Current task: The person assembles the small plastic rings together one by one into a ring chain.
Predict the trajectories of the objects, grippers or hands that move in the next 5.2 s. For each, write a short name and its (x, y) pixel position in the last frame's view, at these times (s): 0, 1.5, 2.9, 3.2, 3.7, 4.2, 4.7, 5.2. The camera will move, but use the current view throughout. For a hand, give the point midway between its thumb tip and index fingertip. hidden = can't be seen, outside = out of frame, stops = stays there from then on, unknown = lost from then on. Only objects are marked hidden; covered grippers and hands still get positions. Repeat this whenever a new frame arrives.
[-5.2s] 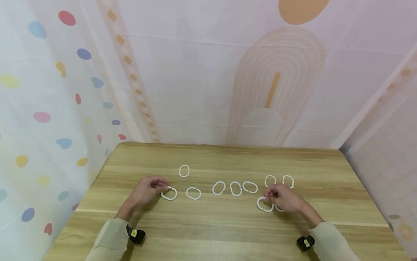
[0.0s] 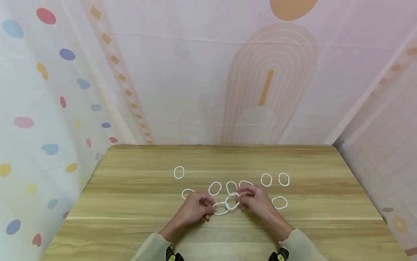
white plastic ring: (221, 208) (227, 219) stops
white plastic ring: (280, 203) (280, 203) (279, 203) (280, 204) (279, 203) (270, 198) (258, 197) (244, 200)
left hand: (206, 208) (221, 205) (221, 206) (221, 206) (221, 205) (221, 204) stops
right hand: (227, 194) (257, 190) (272, 198) (273, 199) (271, 198) (264, 194) (251, 194) (236, 196)

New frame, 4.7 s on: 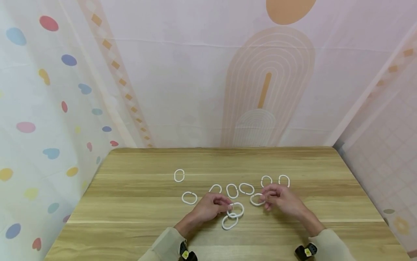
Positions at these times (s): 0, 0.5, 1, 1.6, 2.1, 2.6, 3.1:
white plastic ring: (258, 199) (244, 202) (241, 204) (240, 207) (243, 204) (247, 205) (246, 203)
left hand: (222, 205) (223, 205) (224, 204) (222, 202) (222, 203) (223, 204) (233, 200)
right hand: (251, 196) (236, 198) (231, 199) (229, 200) (234, 198) (237, 199) (237, 198)

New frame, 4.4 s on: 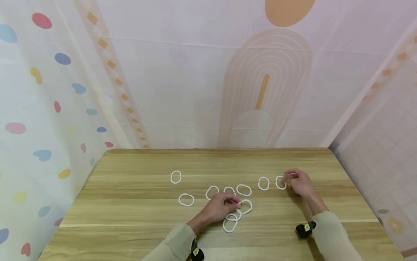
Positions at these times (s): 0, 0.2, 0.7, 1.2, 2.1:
white plastic ring: (281, 183) (281, 183) (281, 182) (282, 185) (274, 190)
right hand: (273, 175) (272, 175) (271, 177) (272, 180) (262, 182)

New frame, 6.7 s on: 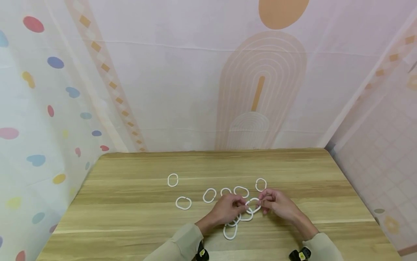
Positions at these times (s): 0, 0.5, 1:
right hand: (248, 201) (255, 186) (254, 180)

